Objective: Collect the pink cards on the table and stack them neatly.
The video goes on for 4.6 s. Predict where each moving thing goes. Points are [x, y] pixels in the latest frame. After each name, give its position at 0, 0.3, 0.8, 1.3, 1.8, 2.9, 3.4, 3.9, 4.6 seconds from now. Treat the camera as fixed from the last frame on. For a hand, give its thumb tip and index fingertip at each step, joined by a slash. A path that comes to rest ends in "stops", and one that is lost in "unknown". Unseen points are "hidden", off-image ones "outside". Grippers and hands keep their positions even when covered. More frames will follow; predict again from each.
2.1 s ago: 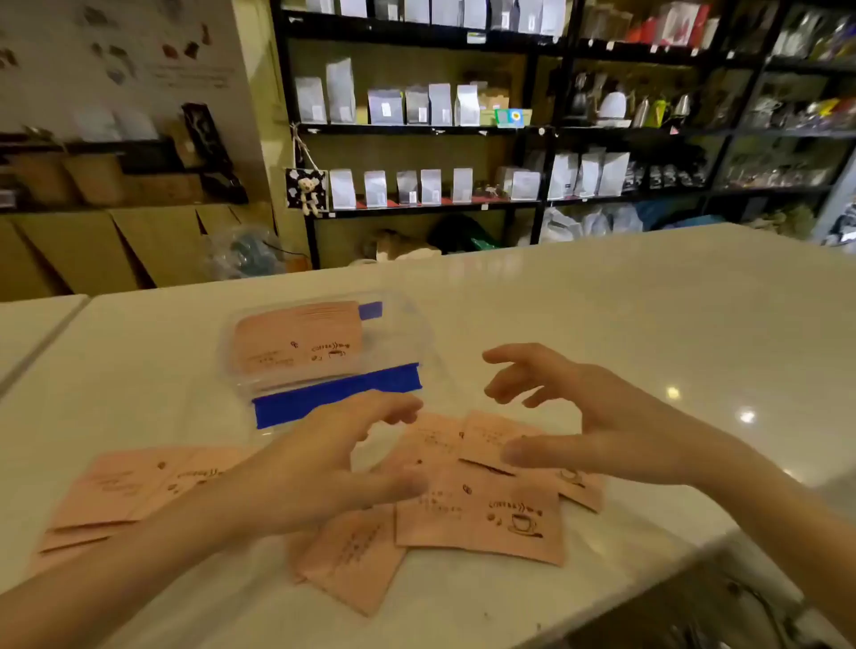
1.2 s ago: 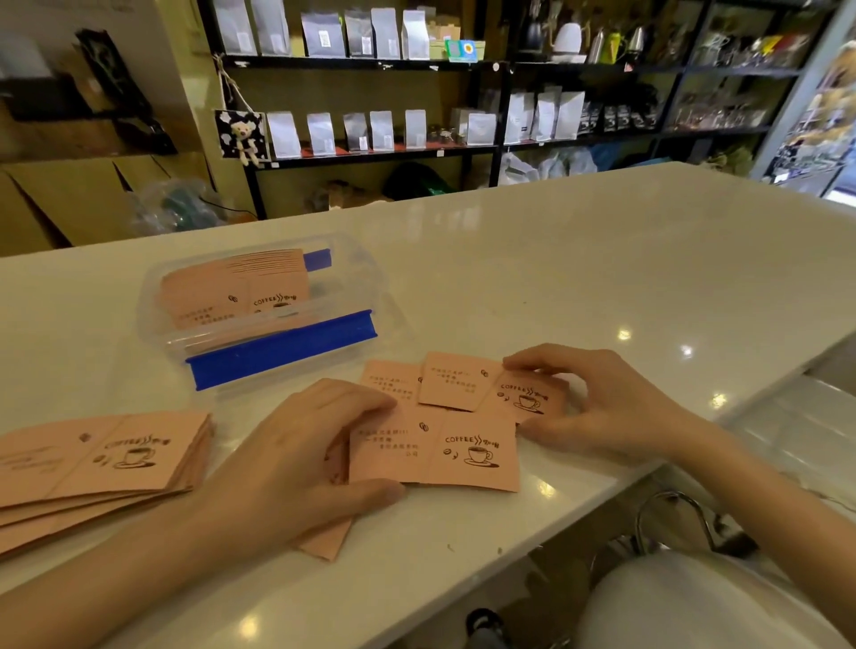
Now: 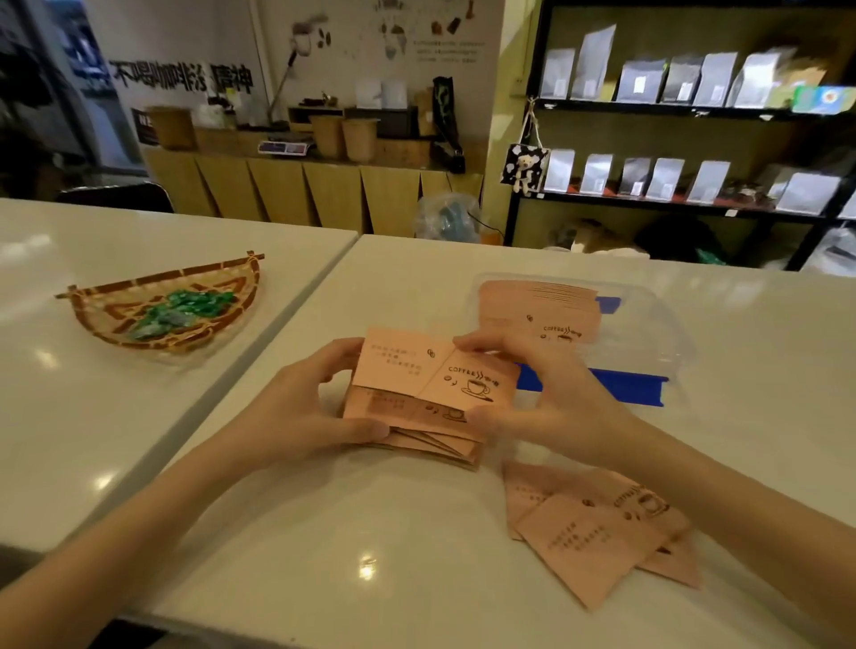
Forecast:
pink card with coffee print: [436, 371] [428, 398] [410, 398] [410, 398] [410, 398] hidden hidden hidden hidden
pink card with coffee print: [599, 533] [599, 533] [599, 533] [634, 512] [620, 504] [444, 398] hidden hidden hidden
pink card with coffee print: [702, 472] [702, 472] [702, 472] [724, 496] [735, 480] [508, 329] [428, 403] [441, 404] [441, 404]
pink card with coffee print: [602, 525] [602, 525] [602, 525] [602, 525] [602, 525] [602, 525] [602, 525] [602, 525] [569, 511]
left hand: [398, 440]/[391, 339] [401, 447]/[385, 327] [591, 531]/[573, 394] [702, 628]/[630, 472] [651, 578]/[634, 445] [446, 442]/[461, 352] [413, 456]/[405, 333] [544, 477]/[558, 372] [584, 551]/[554, 478]
right hand: [459, 412]/[450, 343] [453, 432]/[437, 370] [610, 418]/[587, 372] [720, 549]/[714, 445] [733, 520]/[726, 433] [511, 361]/[497, 293] [434, 435]/[423, 363] [537, 421]/[515, 356] [614, 562]/[584, 470]

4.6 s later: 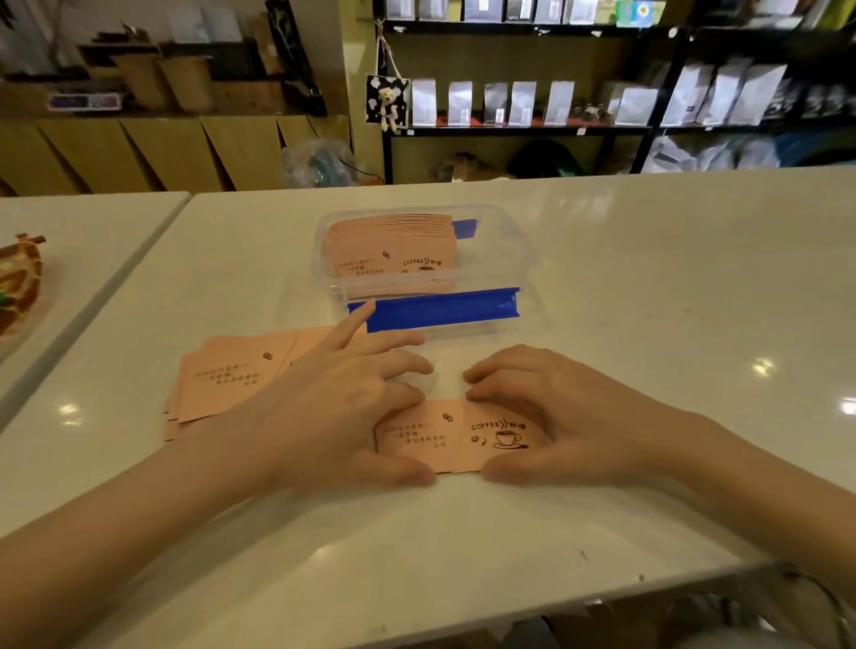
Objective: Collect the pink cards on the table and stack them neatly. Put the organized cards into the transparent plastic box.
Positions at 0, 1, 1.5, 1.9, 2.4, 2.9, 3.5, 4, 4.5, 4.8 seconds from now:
pink card with coffee print: [461, 435] [323, 306] [282, 371] [289, 381] [292, 400] [294, 417] hidden hidden hidden hidden
stack of pink cards: [254, 385] [254, 385] [254, 385] [260, 386] [264, 387] [262, 399] [404, 368] [416, 377] [418, 370] [420, 365]
left hand: [449, 476]/[425, 412] [206, 364]/[223, 260] [201, 424]/[222, 348] [221, 382]/[256, 321] [217, 394]/[251, 365] [223, 419]/[253, 354] [379, 399]/[385, 292] [372, 426]/[363, 308] [416, 423]/[373, 295] [416, 422]/[353, 275]
right hand: [479, 475]/[450, 396] [296, 335]/[286, 282] [243, 409]/[241, 341] [236, 362]/[231, 309] [234, 398]/[248, 355] [248, 421]/[278, 377] [422, 392]/[400, 333] [469, 420]/[447, 310] [436, 416]/[438, 321] [452, 428]/[441, 316]

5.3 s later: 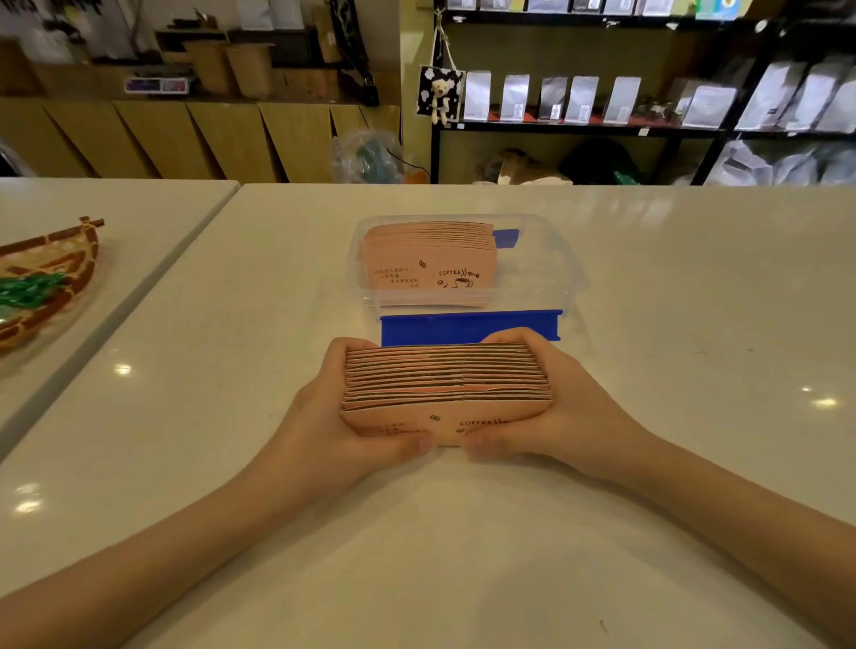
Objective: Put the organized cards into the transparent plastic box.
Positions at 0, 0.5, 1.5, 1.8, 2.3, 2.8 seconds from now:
stack of pink cards: [445, 393] [447, 395] [438, 257] [435, 274] stops
left hand: [448, 454]/[403, 357] [408, 430]/[425, 358] [410, 272]/[418, 240] [410, 291]/[414, 265] [392, 292]/[408, 246] [398, 248]/[411, 212]
right hand: [467, 452]/[466, 354] [486, 420]/[460, 357] [461, 252]/[444, 228] [456, 278]/[438, 249] [447, 274]/[436, 240] [461, 230]/[449, 210]

